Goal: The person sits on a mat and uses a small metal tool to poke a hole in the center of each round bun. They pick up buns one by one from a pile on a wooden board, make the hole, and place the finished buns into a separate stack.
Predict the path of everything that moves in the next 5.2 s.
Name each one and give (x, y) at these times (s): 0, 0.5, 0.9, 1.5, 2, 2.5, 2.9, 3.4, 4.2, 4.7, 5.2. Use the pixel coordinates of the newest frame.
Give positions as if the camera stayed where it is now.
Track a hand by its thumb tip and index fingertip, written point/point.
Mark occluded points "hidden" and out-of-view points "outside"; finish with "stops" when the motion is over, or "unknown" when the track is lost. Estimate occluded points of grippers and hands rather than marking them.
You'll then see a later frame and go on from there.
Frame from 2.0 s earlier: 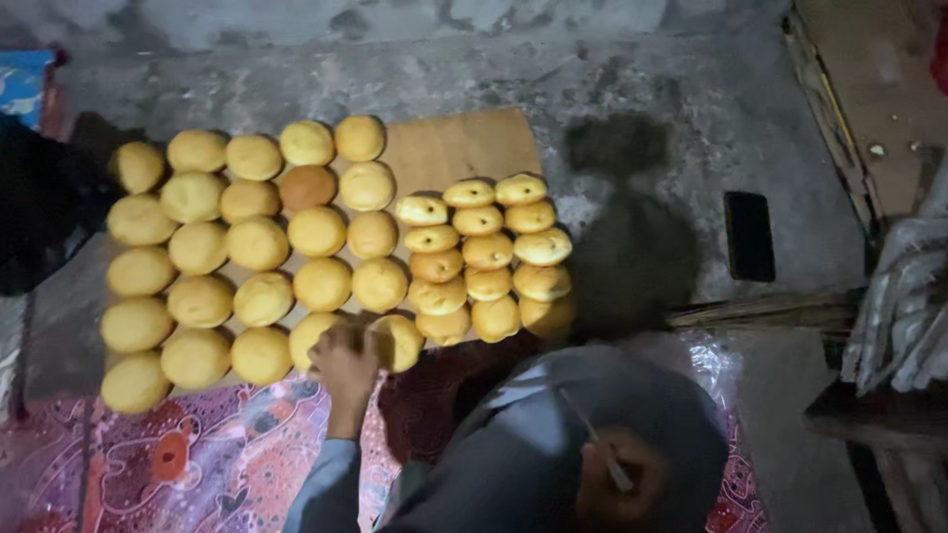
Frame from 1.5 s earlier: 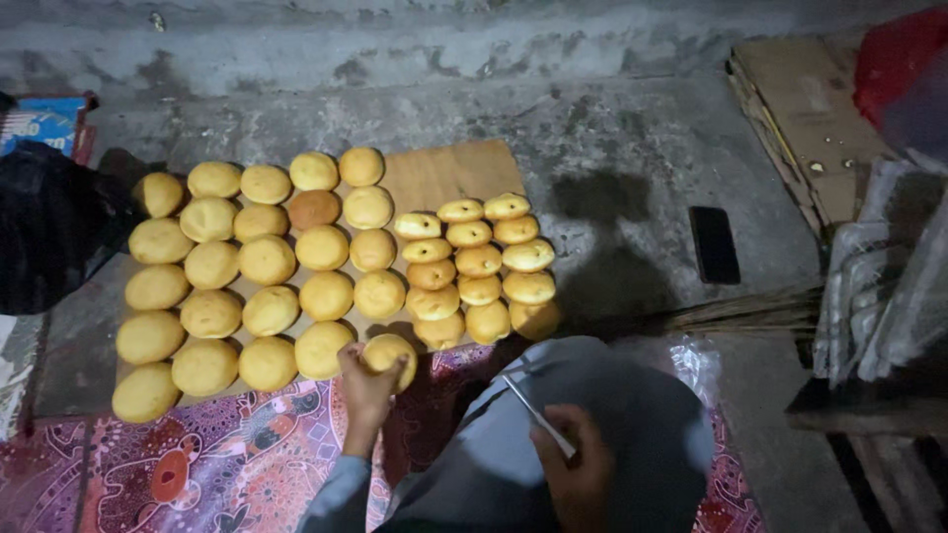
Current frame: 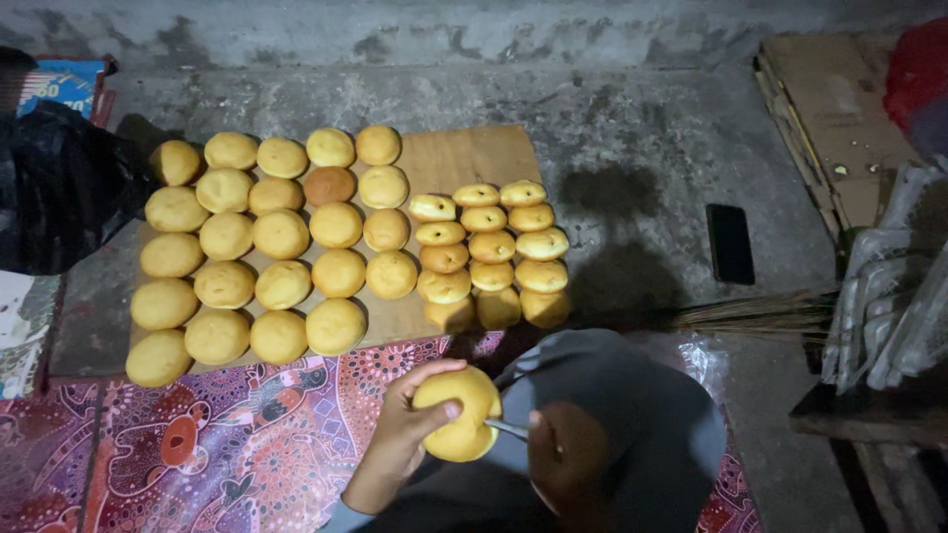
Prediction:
small metal poking tool: (512, 429) (515, 417) (522, 412) (518, 412) (517, 400) (500, 403) (495, 405) (497, 401) (492, 397) (508, 360) (492, 387)
round golden bun: (456, 413) (477, 416) (466, 426) (463, 426) (468, 403) (431, 377) (414, 313) (423, 311) (413, 317) stops
round golden bun: (391, 274) (391, 274) (391, 274) (391, 274) (391, 274) (391, 274) (391, 274) (391, 274) (398, 264) (439, 360) (435, 376)
left hand: (464, 408)/(465, 368) (480, 407)/(474, 374) (474, 409)/(473, 378) (468, 392)/(469, 365) (490, 422)/(452, 354) (437, 424)/(424, 340) (406, 340)/(417, 294) (393, 334)/(417, 292) (411, 269)/(381, 247) (431, 354)/(426, 318) (422, 358)/(426, 331)
right hand: (532, 410)/(540, 432) (531, 409)/(533, 422) (489, 397)/(503, 419) (489, 391)/(499, 416) (499, 366)/(502, 377) (523, 377)/(526, 394) (512, 384)/(515, 393) (511, 382)/(514, 387) (503, 382)/(509, 387) (521, 365)/(521, 358) (509, 384)/(513, 380)

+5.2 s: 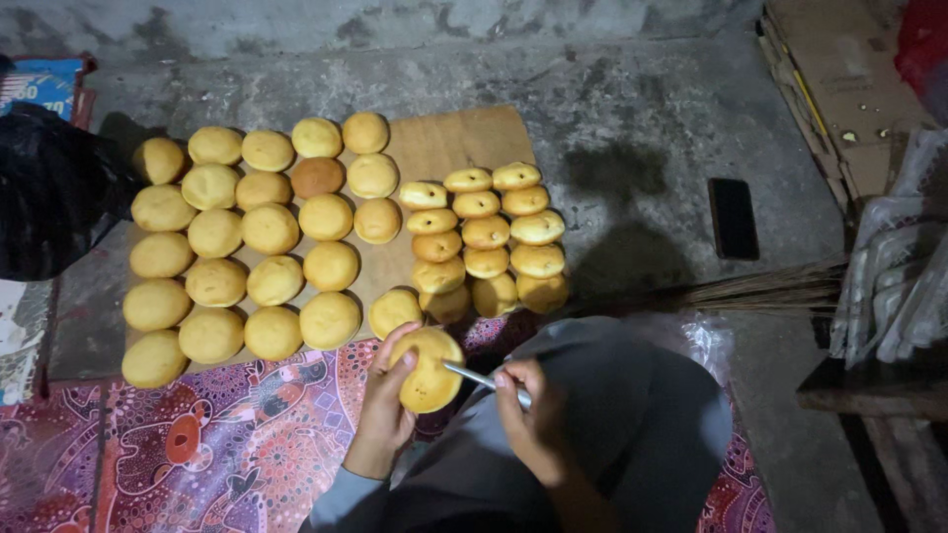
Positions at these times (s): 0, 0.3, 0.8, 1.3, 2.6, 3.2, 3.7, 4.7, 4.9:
small metal poking tool: (484, 381) (485, 398) (501, 410) (512, 416) (532, 405) (508, 396) (486, 377) (475, 382) (466, 372)
round golden bun: (427, 370) (435, 383) (458, 403) (464, 402) (480, 400) (469, 398) (428, 343) (385, 284) (385, 284)
left hand: (412, 353)/(416, 325) (445, 377)/(442, 343) (465, 384)/(473, 360) (476, 387)/(478, 365) (468, 368)/(477, 348) (453, 360)/(468, 348) (434, 378)/(432, 308) (351, 242)/(355, 237) (375, 215)/(357, 209)
right hand: (501, 377)/(505, 372) (493, 390)/(504, 393) (480, 397)/(490, 402) (499, 395)/(503, 399) (517, 374)/(516, 384) (485, 367)/(493, 384) (501, 353)/(503, 370) (491, 359)/(494, 371) (484, 355)/(487, 364)

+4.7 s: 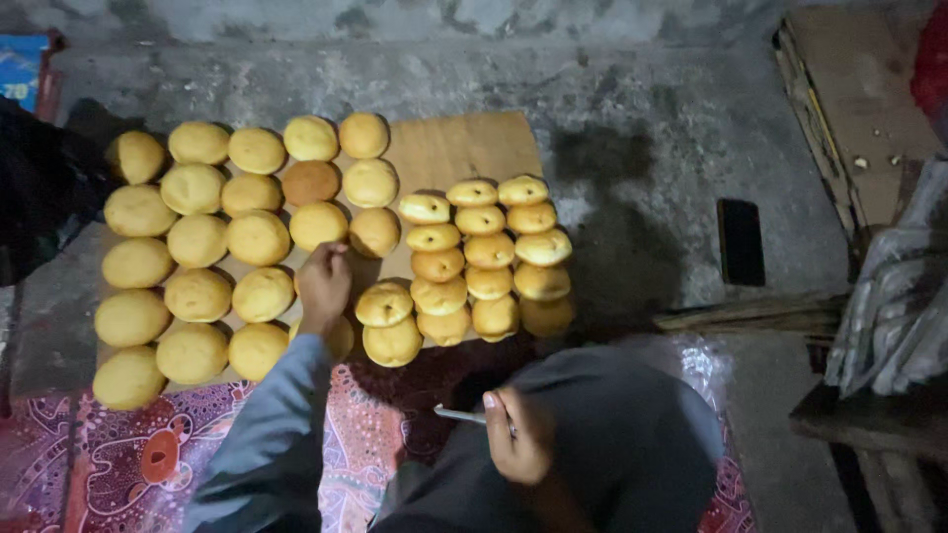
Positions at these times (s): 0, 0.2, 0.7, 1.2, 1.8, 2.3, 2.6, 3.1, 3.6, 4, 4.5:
small metal poking tool: (471, 417) (462, 408) (474, 383) (480, 400) (487, 425) (496, 437) (501, 439) (509, 434) (519, 441) (516, 434) (486, 414)
round golden bun: (373, 232) (373, 230) (385, 294) (410, 395) (433, 421) (455, 438) (450, 449) (456, 443) (468, 439) (469, 437) (416, 367)
left hand: (341, 254)/(345, 248) (367, 225)/(348, 217) (371, 283)/(365, 267) (391, 360)/(402, 340) (439, 391)/(441, 365) (453, 410)/(453, 387) (460, 411)/(463, 390) (451, 393)/(462, 375) (445, 398)/(465, 386) (444, 400)/(458, 385) (418, 397)/(424, 332)
right hand: (488, 393)/(491, 406) (481, 390)/(484, 400) (488, 387)/(496, 382) (496, 400)/(499, 398) (497, 405)/(503, 412) (516, 431)/(517, 432) (473, 418)/(478, 430) (481, 412)/(489, 431) (502, 403)/(500, 424) (494, 397)/(493, 413) (511, 392)/(511, 404)

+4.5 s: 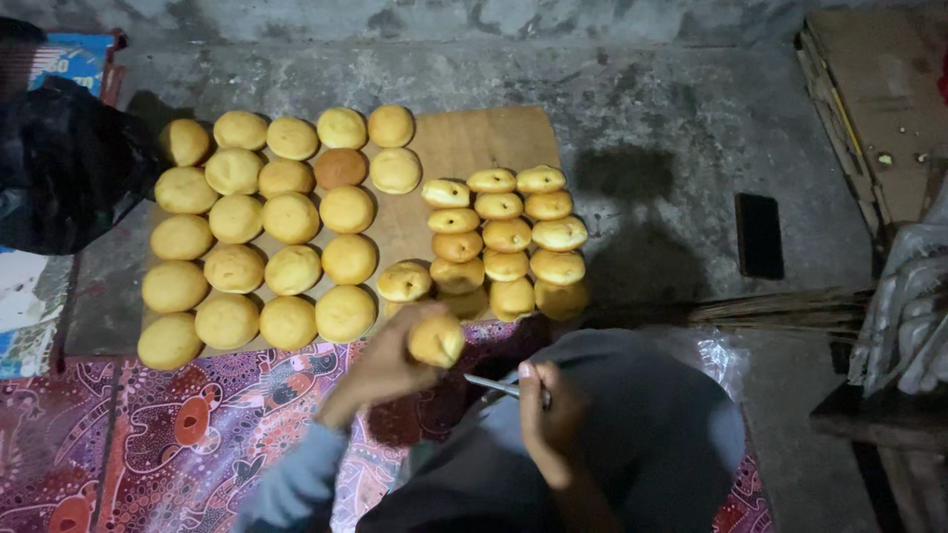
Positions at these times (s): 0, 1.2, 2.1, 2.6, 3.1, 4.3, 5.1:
small metal poking tool: (501, 386) (496, 364) (486, 372) (491, 370) (490, 395) (520, 411) (528, 403)
round golden bun: (436, 341) (403, 252) stops
round golden bun: (396, 170) (396, 162) (387, 161) (418, 336) (432, 365) (467, 399) (481, 403)
left hand: (436, 370)/(443, 309) (408, 182)/(372, 158) (389, 156)/(372, 158) (398, 322)/(393, 293) (436, 353)/(430, 314) (455, 359)/(468, 350) (464, 358)/(488, 347)
right hand: (525, 367)/(525, 379) (512, 344)/(513, 355) (503, 351)/(509, 362) (502, 376)/(508, 368) (502, 397)/(512, 396) (504, 388)/(510, 386) (500, 380)/(503, 401)

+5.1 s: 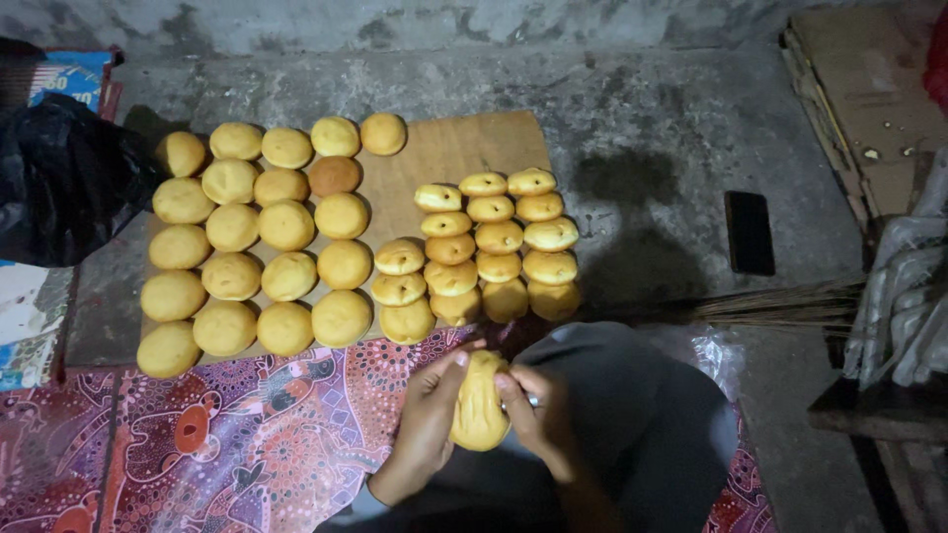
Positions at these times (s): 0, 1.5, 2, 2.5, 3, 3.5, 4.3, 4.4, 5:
small metal poking tool: (526, 400) (497, 377) (485, 356) (467, 373) (473, 361) (484, 344) (492, 378) (495, 376) (491, 396)
round golden bun: (480, 401) (413, 289) (401, 230) stops
round golden bun: (382, 133) (382, 133) (382, 133) (382, 133) (394, 124) (407, 304) (434, 333) (435, 340) (440, 370)
left hand: (462, 357)/(485, 346) (416, 318)/(421, 259) (398, 232)/(420, 214) (379, 157)/(381, 157) (406, 138)/(372, 112) (380, 280)/(389, 262) (416, 330)/(413, 300) (413, 326)/(410, 306) (448, 355)/(446, 326)
right hand: (498, 378)/(501, 399) (520, 362)/(518, 370) (511, 340)/(513, 351) (486, 358)/(490, 366) (494, 351)/(499, 360) (495, 353)/(497, 344) (505, 384)/(509, 380) (508, 386)/(513, 380) (497, 393)/(507, 394)

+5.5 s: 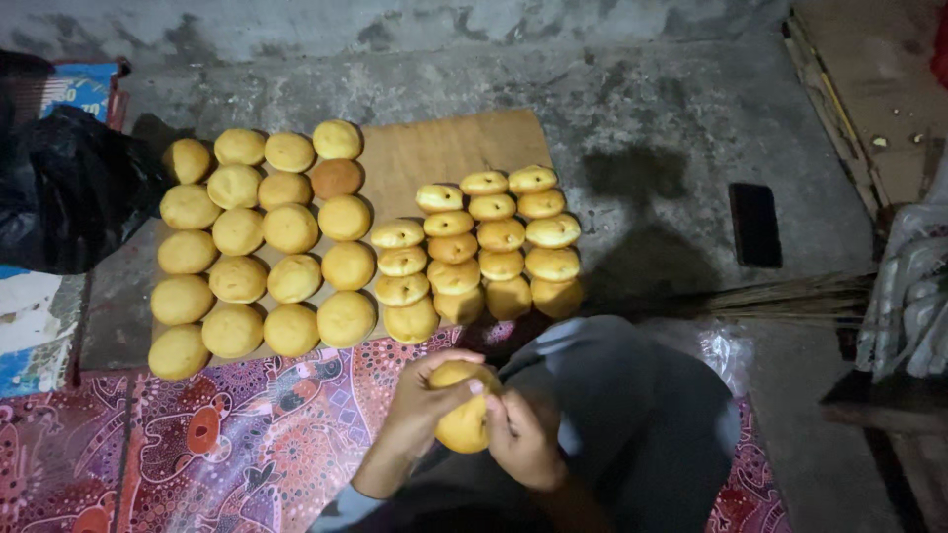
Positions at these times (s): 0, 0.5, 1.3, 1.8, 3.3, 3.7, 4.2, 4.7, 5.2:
small metal poking tool: (508, 419) (517, 426) (522, 425) (521, 389) (433, 231) (422, 237) (415, 244) (598, 295) hidden
round golden bun: (465, 407) (471, 414) (477, 428) (474, 395) (400, 216) stops
left hand: (477, 386)/(478, 362) (476, 389)/(477, 371) (461, 380)/(479, 366) (475, 393)/(459, 341) (397, 218)/(382, 192) (398, 242)/(380, 233) (399, 250)/(383, 239) (153, 340)/(125, 349) (170, 332)/(161, 377)
right hand: (492, 402)/(503, 419) (504, 398)/(508, 409) (495, 401)/(500, 422) (497, 357)/(503, 367) (436, 237)/(437, 223) (428, 240)/(434, 229) (415, 245)/(420, 234) (614, 289)/(620, 285) (689, 359)/(694, 359)

